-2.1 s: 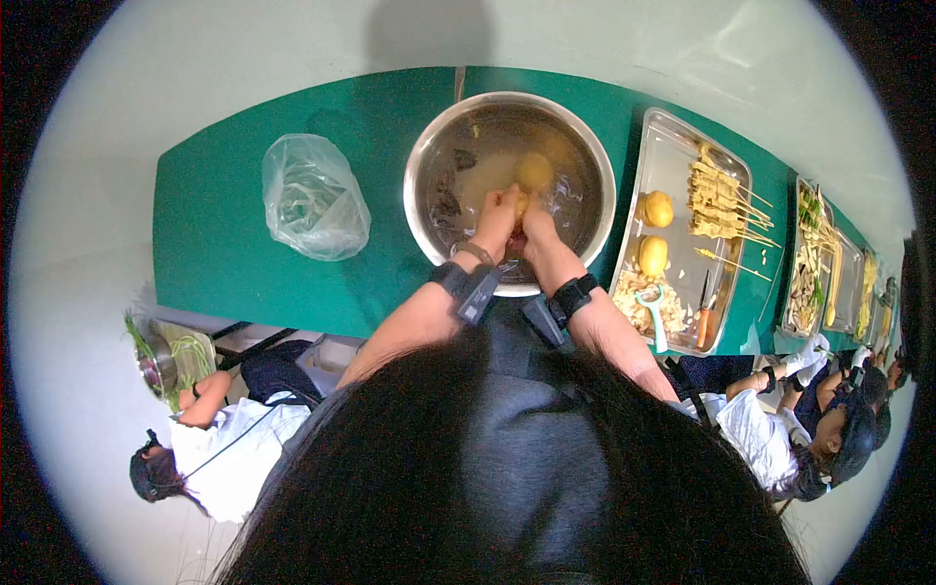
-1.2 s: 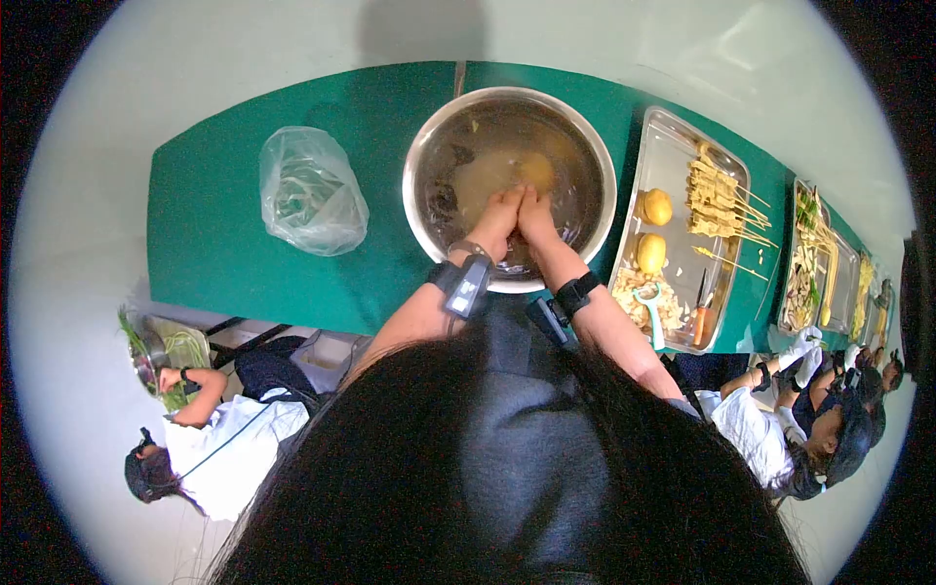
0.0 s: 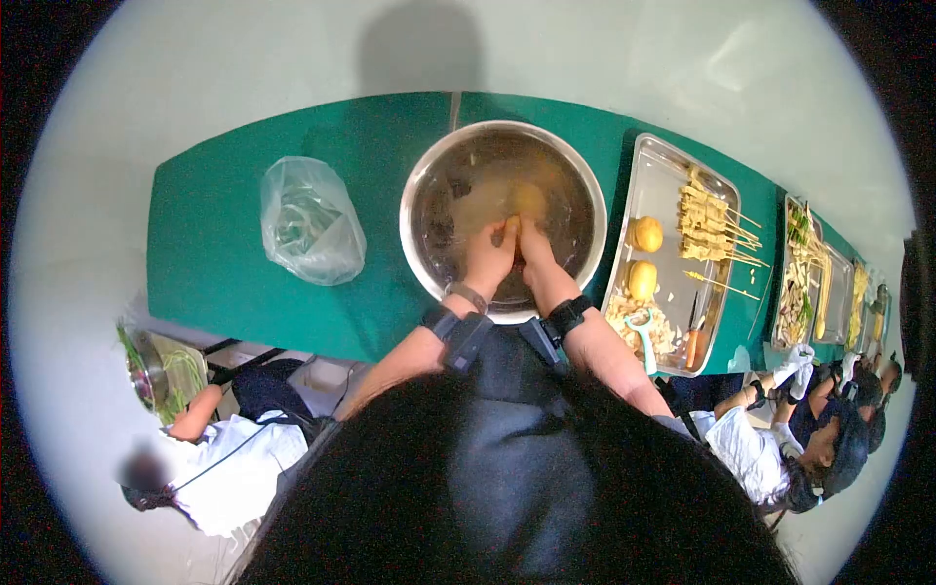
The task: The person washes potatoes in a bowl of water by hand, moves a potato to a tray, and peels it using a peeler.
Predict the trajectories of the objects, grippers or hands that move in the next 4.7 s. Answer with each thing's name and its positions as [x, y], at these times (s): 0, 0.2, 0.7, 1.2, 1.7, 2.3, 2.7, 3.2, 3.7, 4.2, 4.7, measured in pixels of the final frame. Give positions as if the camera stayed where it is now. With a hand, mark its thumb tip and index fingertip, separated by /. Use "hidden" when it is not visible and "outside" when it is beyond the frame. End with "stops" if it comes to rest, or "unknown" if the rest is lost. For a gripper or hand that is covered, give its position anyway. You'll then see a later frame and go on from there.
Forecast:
left hand: [511, 226]/[500, 224] [502, 211]/[508, 222] [504, 224]/[511, 228] [507, 214]/[512, 215] [508, 217]/[528, 224] [502, 218]/[520, 227] [503, 211]/[524, 223] [513, 227]/[518, 228] [500, 211]/[517, 221] [520, 221]/[526, 233] [511, 226]/[517, 228]

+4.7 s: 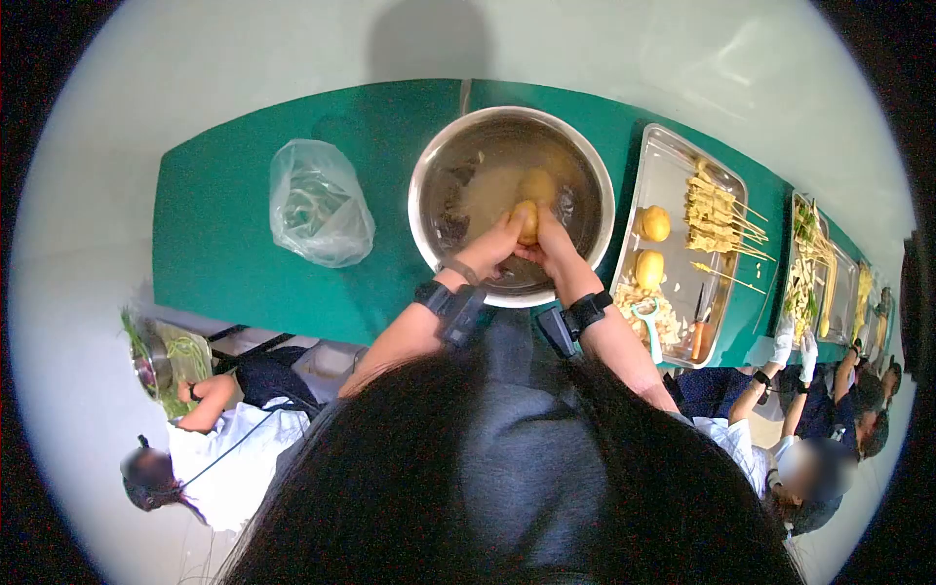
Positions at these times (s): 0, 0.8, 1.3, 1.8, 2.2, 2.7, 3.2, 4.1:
yellow potato: [525, 221] [521, 216] [518, 220] [521, 215] [521, 211] [513, 210] stops
left hand: [519, 211]/[525, 215] [531, 208]/[540, 221] [509, 195]/[533, 211] [521, 201]/[536, 213] [514, 208]/[526, 212] [507, 202]/[520, 207] [513, 202]/[497, 197] [511, 188]/[525, 192]
right hand: [542, 199]/[519, 210] [535, 199]/[518, 214] [531, 197]/[526, 210] [517, 198]/[508, 205] [524, 187]/[512, 197] [520, 190]/[502, 200] [531, 181]/[507, 195] [514, 183]/[515, 195]

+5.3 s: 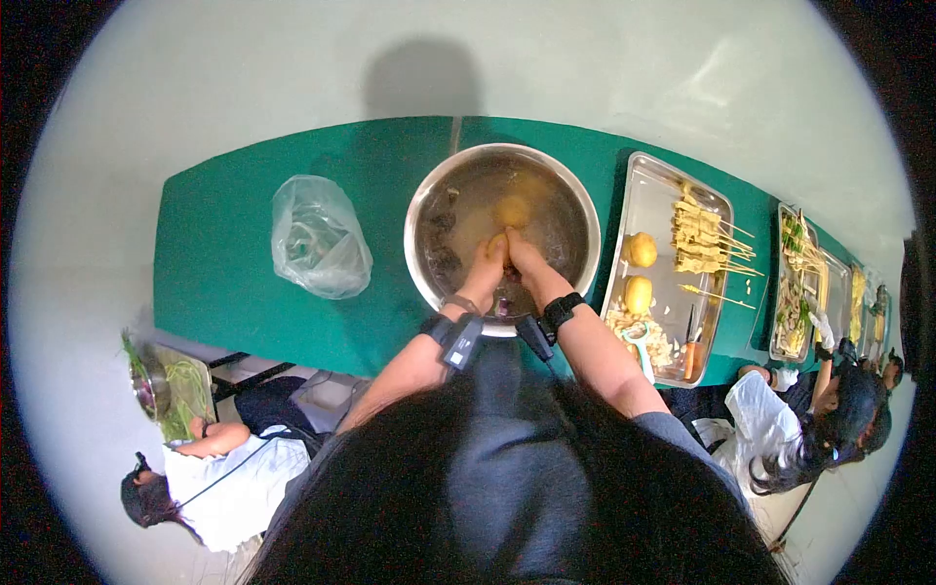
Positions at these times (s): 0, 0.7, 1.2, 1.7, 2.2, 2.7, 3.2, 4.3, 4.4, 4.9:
yellow potato: [500, 246] [507, 246] [510, 251] [511, 249] [504, 246] [501, 247] [491, 247] [494, 252] [489, 249] [484, 257]
left hand: [501, 238]/[504, 239] [500, 234]/[511, 238] [509, 242]/[503, 239] [498, 230]/[510, 238] [500, 231]/[517, 234] [501, 232]/[515, 235] [476, 235]/[494, 237] [481, 242]/[493, 244] [477, 240]/[487, 242] [470, 240]/[480, 244]
right hand: [509, 226]/[493, 240] [513, 225]/[496, 240] [515, 237]/[502, 246] [522, 221]/[504, 241] [512, 227]/[501, 239] [503, 221]/[490, 240] [484, 234]/[488, 239] [490, 238]/[482, 246] stops

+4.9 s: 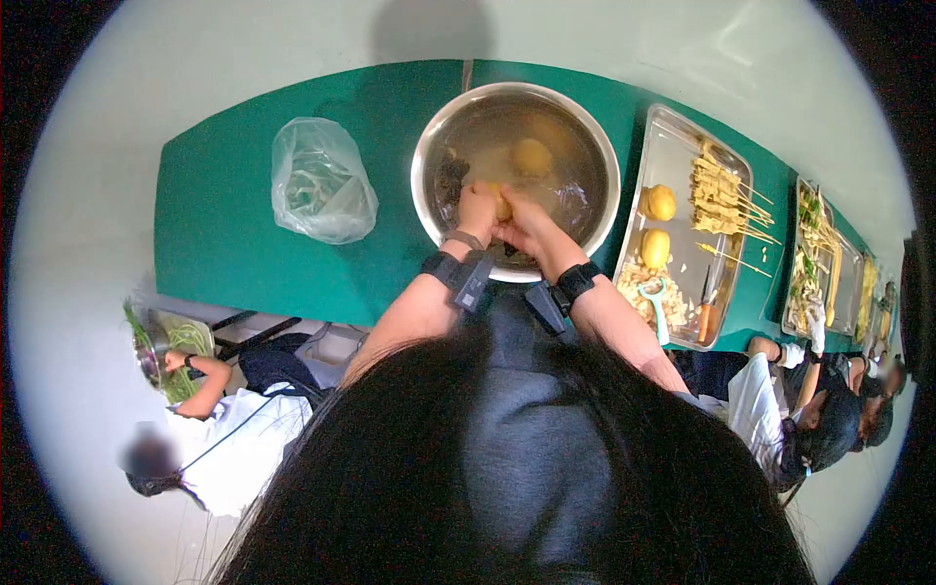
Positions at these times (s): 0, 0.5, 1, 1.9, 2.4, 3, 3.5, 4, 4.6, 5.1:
yellow potato: [496, 200] [500, 199] [502, 205] [519, 199] [515, 197] [511, 201] [507, 198] [513, 196] [505, 195] [506, 200]
left hand: [481, 183]/[492, 188] [489, 185]/[493, 187] [485, 180]/[504, 179] [517, 184]/[525, 188] [517, 184]/[533, 199] [514, 182]/[526, 198] [491, 185]/[506, 182] [503, 182]/[513, 179] [483, 176]/[507, 177] [485, 190]/[518, 189]
right hand: [503, 181]/[489, 189] [514, 183]/[500, 186] [498, 184]/[487, 190] [529, 179]/[515, 185] [518, 178]/[516, 188] [517, 184]/[523, 186] [514, 185]/[510, 183] [526, 173]/[509, 187] [498, 200]/[512, 173] [515, 173]/[516, 183]

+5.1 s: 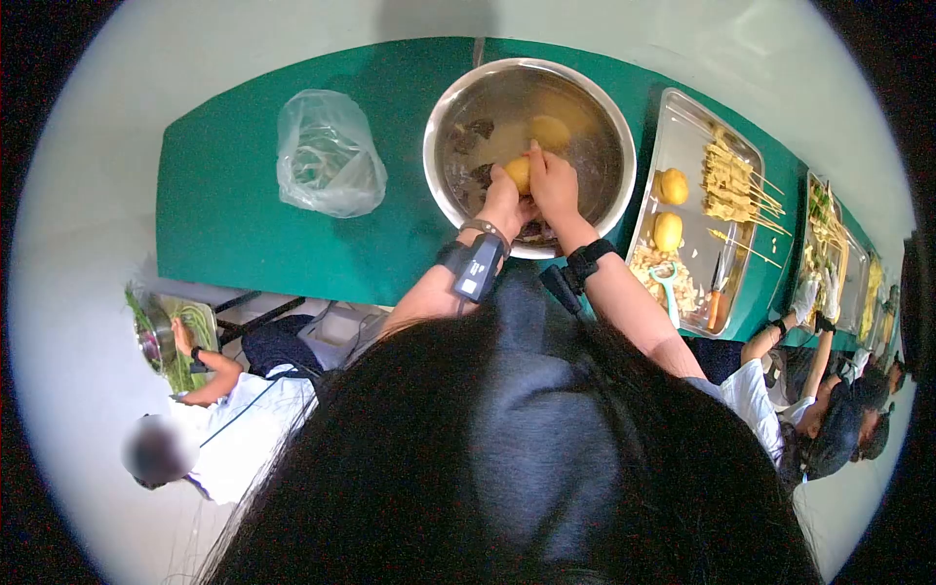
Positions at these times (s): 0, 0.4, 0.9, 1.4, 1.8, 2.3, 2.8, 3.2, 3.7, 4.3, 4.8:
yellow potato: [519, 175] [513, 177] [526, 183] [520, 166] [508, 160] [525, 167] [530, 174] [533, 179] stops
left hand: [498, 165]/[531, 166] [491, 169]/[522, 168] [514, 163]/[529, 167] [519, 155]/[525, 158] [499, 144]/[513, 148] [519, 149]/[520, 158] [522, 153]/[540, 170] [532, 160]/[544, 179] [539, 164]/[549, 174] stops
right hand: [530, 148]/[530, 159] [518, 166]/[517, 160] [542, 153]/[547, 169] [535, 154]/[522, 163] [516, 181]/[520, 154] [518, 184]/[531, 151] [522, 187]/[536, 168] [520, 190]/[538, 176] [515, 187]/[533, 180] [521, 184]/[537, 176] [525, 186]/[540, 181]

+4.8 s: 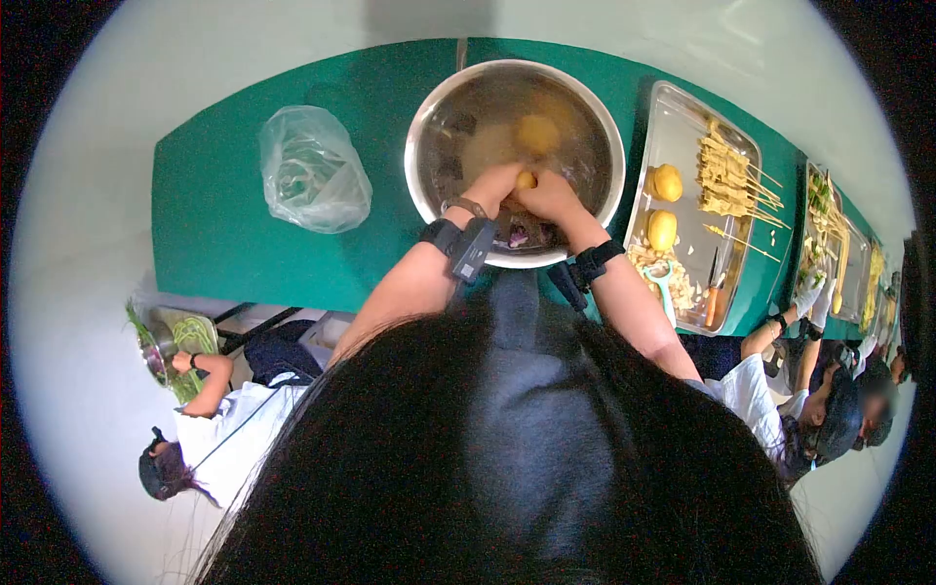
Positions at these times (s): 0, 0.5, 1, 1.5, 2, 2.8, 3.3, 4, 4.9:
left hand: [525, 162]/[536, 171] [527, 169]/[535, 173] [524, 167]/[534, 176] [530, 173]/[542, 181] [519, 177]/[524, 181] [531, 170]/[541, 175] [528, 176]/[536, 184] [503, 163]/[519, 173] [506, 161]/[518, 165]

